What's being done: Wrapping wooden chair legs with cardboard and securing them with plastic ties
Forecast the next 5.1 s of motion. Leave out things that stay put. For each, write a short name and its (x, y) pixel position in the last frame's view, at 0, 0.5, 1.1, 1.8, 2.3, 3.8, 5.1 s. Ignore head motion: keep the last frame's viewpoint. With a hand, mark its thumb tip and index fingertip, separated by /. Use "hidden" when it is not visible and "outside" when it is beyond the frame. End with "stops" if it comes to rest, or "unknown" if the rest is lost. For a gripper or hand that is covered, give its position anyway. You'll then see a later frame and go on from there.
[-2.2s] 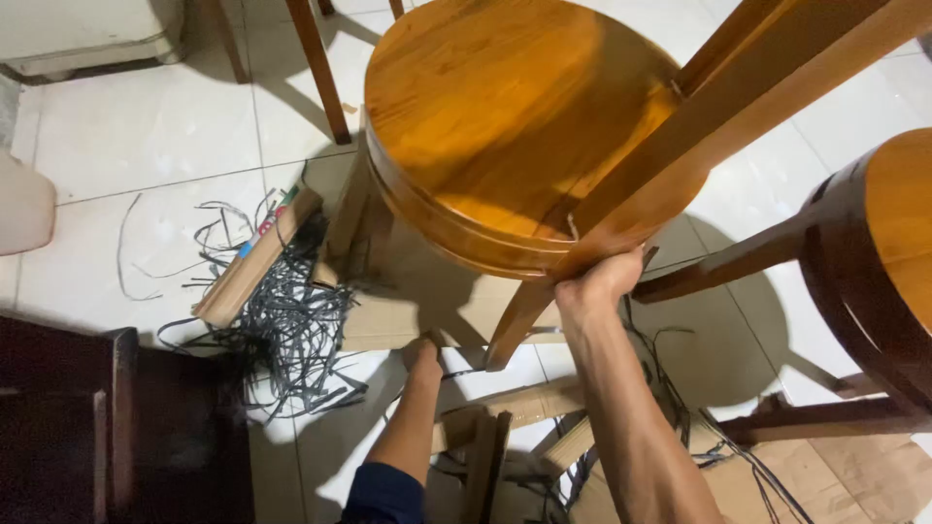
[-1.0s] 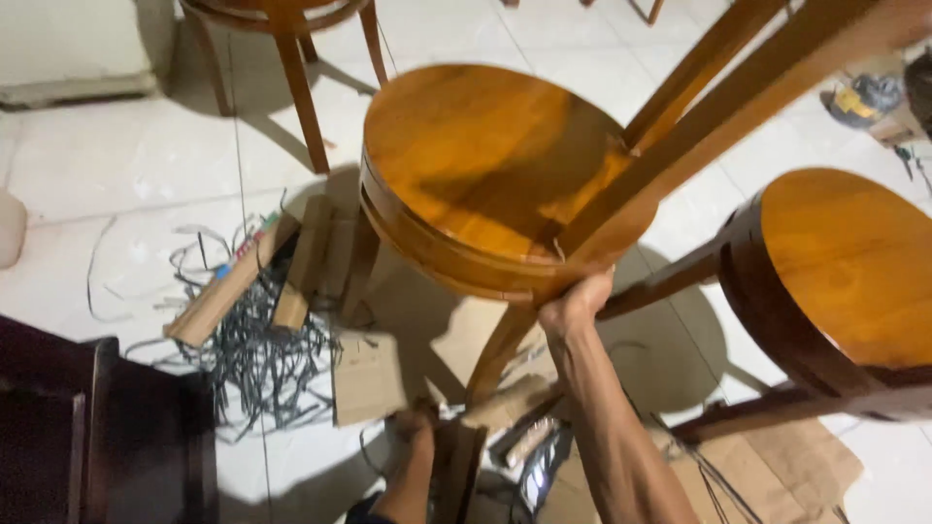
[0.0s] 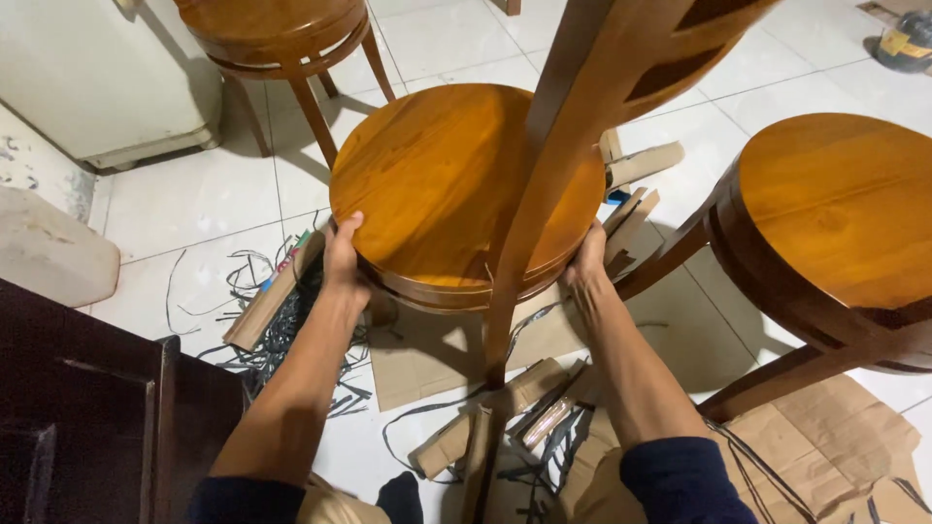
wooden chair with round seat: (466, 189) (477, 134) (487, 141) (508, 187) (521, 218) stops
brown cardboard sleeve: hidden hidden hidden hidden hidden (531, 411) (480, 328)
left hand: (366, 197)/(338, 205) (369, 128)/(340, 131) (378, 133)/(364, 142) (406, 182)/(392, 197) (456, 294)/(459, 292) (506, 468)/(511, 435) (485, 344)/(451, 313)
right hand: (590, 203)/(568, 210) (599, 203)/(572, 198) (608, 199)/(584, 207) (629, 279)/(634, 285) (660, 412)/(659, 398) (532, 406)/(543, 396) (478, 342)/(493, 318)

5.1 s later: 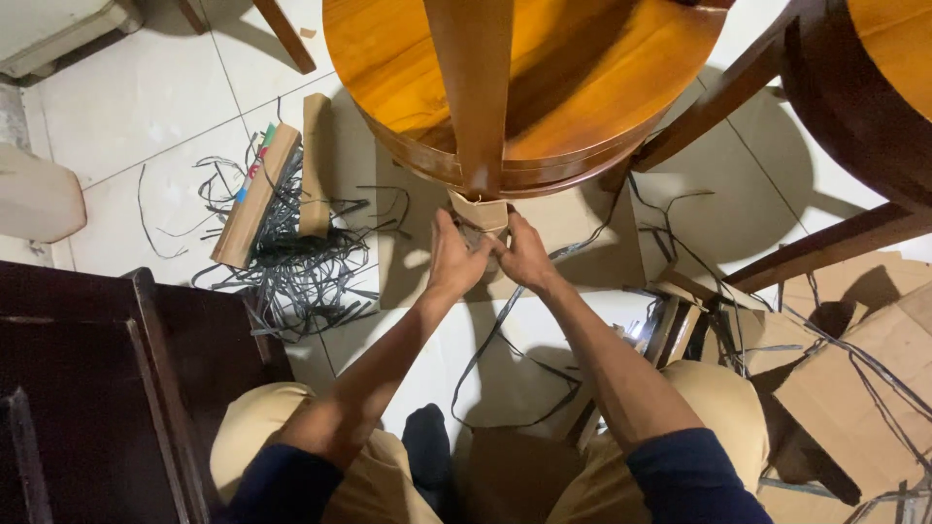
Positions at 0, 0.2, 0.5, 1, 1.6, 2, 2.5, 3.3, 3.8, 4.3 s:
brown cardboard sleeve: (482, 221) (484, 229) (488, 222) (506, 226) (509, 232) (517, 236) (513, 238) (510, 230) (519, 241) (513, 241)
left hand: (490, 239)/(447, 210) (504, 227)/(448, 205) (509, 216)/(473, 208) (525, 218)/(485, 225) (515, 228)/(481, 222) (525, 239)/(486, 236) (512, 242)/(483, 245) (506, 246)/(478, 249) (512, 241)/(482, 246) (504, 240)/(474, 237)
right hand: (482, 238)/(495, 208) (492, 246)/(503, 214) (489, 257)/(501, 237) (498, 255)/(510, 238) (498, 254)/(517, 229) (514, 234)/(517, 218) (501, 264)/(517, 248) (505, 271)/(516, 242) (582, 376)/(580, 355) (657, 366)/(677, 362)

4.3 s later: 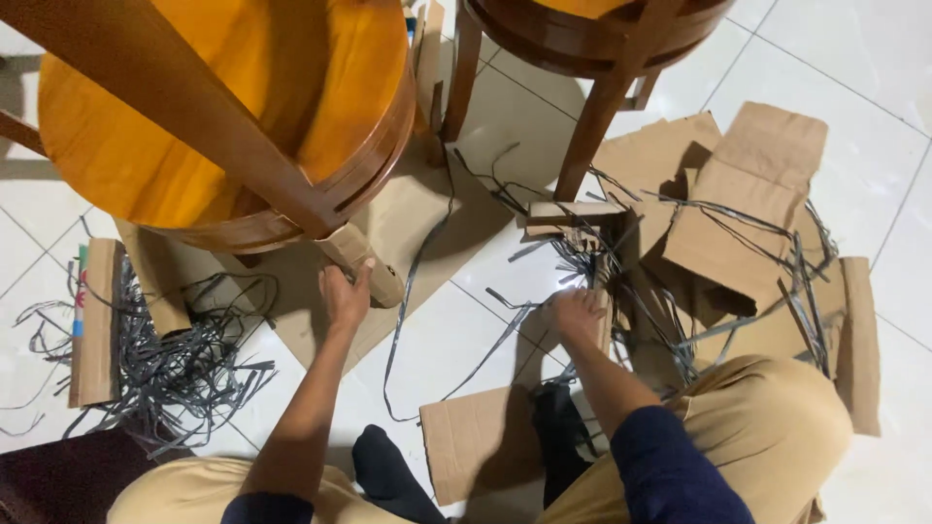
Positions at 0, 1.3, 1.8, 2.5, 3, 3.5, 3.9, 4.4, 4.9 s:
wooden chair with round seat: (226, 102) (226, 102) (226, 102) (226, 102) (224, 78) (241, 41) (218, 43) (234, 71) (238, 60)
wooden chair with round seat: (597, 26) (597, 26) (597, 26) (597, 26) (597, 26) (597, 26) outside outside outside
long black plastic tie: (400, 313) (479, 287) hidden hidden hidden hidden hidden hidden hidden
left hand: (369, 264)/(345, 274) (492, 290)/(488, 272) (596, 455)/(618, 434) (361, 310)/(319, 272) (204, 189)/(197, 190) (185, 137)/(186, 190) (156, 145)/(166, 193) (181, 206)/(182, 207) (187, 177)/(188, 214)
right hand: (553, 303)/(569, 292) (471, 280)/(468, 272) unknown

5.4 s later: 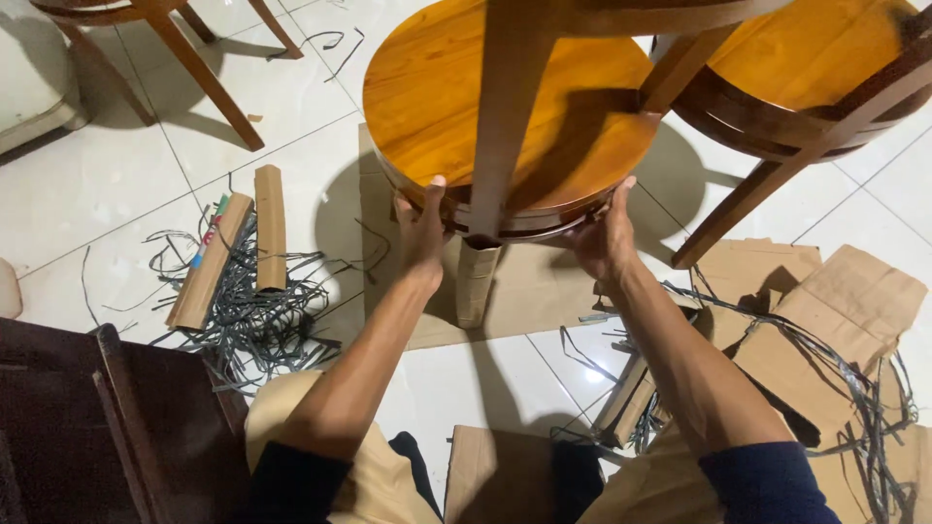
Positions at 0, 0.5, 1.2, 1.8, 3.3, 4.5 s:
wooden chair with round seat: (510, 99) (511, 102) (509, 121) (494, 105) (494, 105) (496, 133)
brown cardboard sleeve: (475, 284) (475, 284) (481, 254) (484, 267) (488, 282) (479, 296)
left hand: (443, 165)/(397, 184) (444, 171)/(404, 180) (496, 258)/(471, 245) (498, 268)/(466, 240) (498, 271)/(476, 267) (466, 284)/(441, 253)
right hand: (639, 172)/(586, 182) (607, 193)/(587, 207) (568, 196)/(572, 201) (625, 207)/(650, 208) (564, 284)/(593, 281) (621, 302)/(630, 304)

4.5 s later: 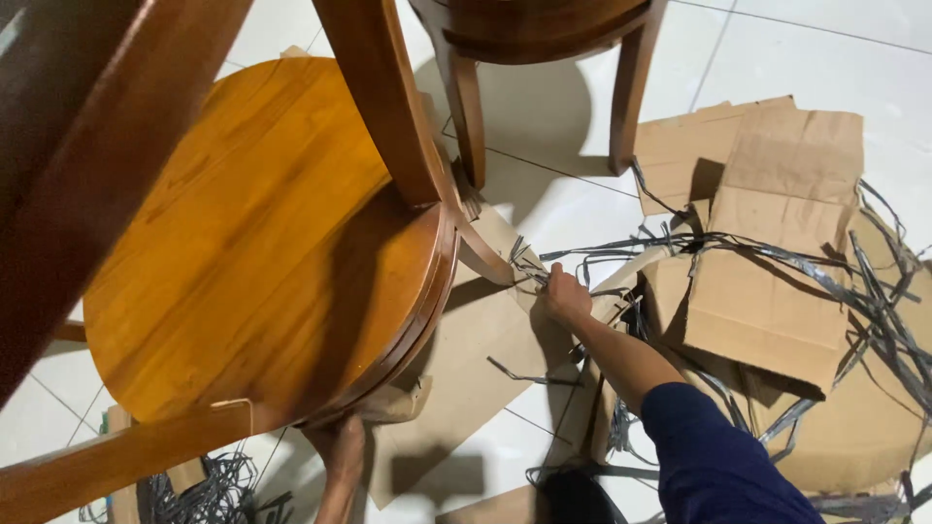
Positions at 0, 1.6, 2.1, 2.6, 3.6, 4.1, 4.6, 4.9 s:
wooden chair with round seat: (269, 247) (366, 156) (410, 168) (410, 207) stops
brown cardboard sleeve: (382, 403) (412, 347) (393, 350) (423, 343) (415, 348) (387, 380) (378, 366) (378, 366)
tangled pile of black plastic ties: (218, 492) (218, 492) (218, 492) (218, 492) (243, 518) outside outside outside
plain folded cardboard strip: (185, 475) (185, 475) (185, 475) (185, 475) (185, 475) (185, 475) (127, 444) (151, 439)
left hand: (356, 405)/(313, 387) (379, 333)/(402, 314) (424, 362)/(404, 332) (303, 466)/(275, 478) (284, 469)/(262, 475) (351, 482)/(321, 472) (242, 428)/(211, 406) (241, 431)/(236, 426)
right hand: (545, 287)/(555, 282) (617, 283)/(623, 264) (406, 373)/(427, 329) (423, 346)/(424, 337) (422, 354)/(419, 334) (384, 389)/(400, 359) (411, 426)/(406, 406) (380, 393)/(382, 377)

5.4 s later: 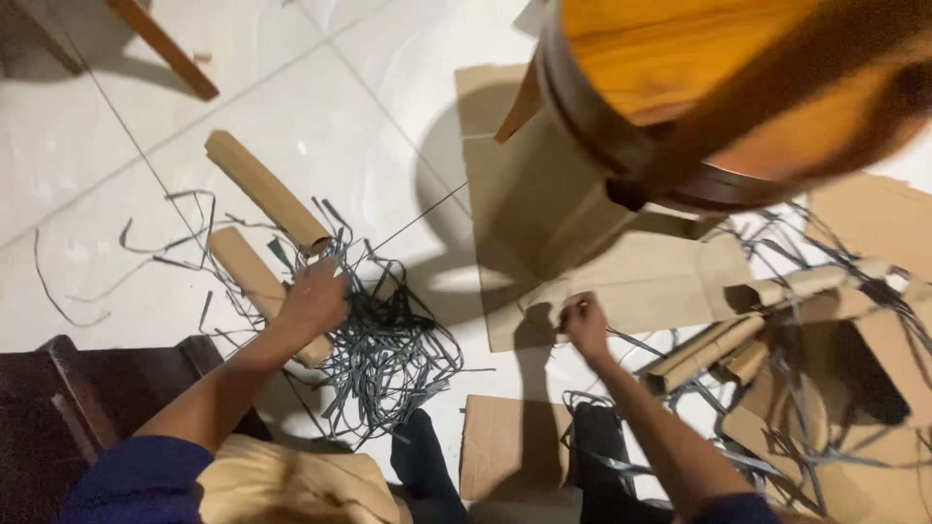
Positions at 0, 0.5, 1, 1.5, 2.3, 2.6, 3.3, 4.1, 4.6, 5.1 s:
wooden chair with round seat: (728, 80) (728, 80) (691, 33) (692, 23) outside (650, 23) stops
brown cardboard sleeve: (585, 233) (585, 233) (585, 233) (585, 233) (585, 233) (546, 234) (540, 240) (543, 252) (535, 245) (544, 239)
short thin black plastic tie: (562, 323) (756, 279) (770, 262) (727, 238) (647, 195) (575, 203) (556, 207) (560, 215) (536, 207) (547, 210)
left hand: (347, 300)/(345, 278) outside (812, 176)/(746, 69) (695, 139)/(651, 102) (586, 135)/(526, 96) (544, 219)/(506, 197) (531, 199)/(520, 180) (532, 205)/(536, 200) (515, 187)/(518, 193) (514, 222)/(512, 222)
right hand: (569, 305)/(567, 304) (777, 247)/(781, 218) (815, 190)/(785, 190) (748, 157)/(729, 166) (674, 160)/(668, 144) (586, 187)/(584, 183) (550, 208)/(555, 199) (545, 217)/(542, 210) (550, 218)/(555, 206) (582, 232)/(584, 231)

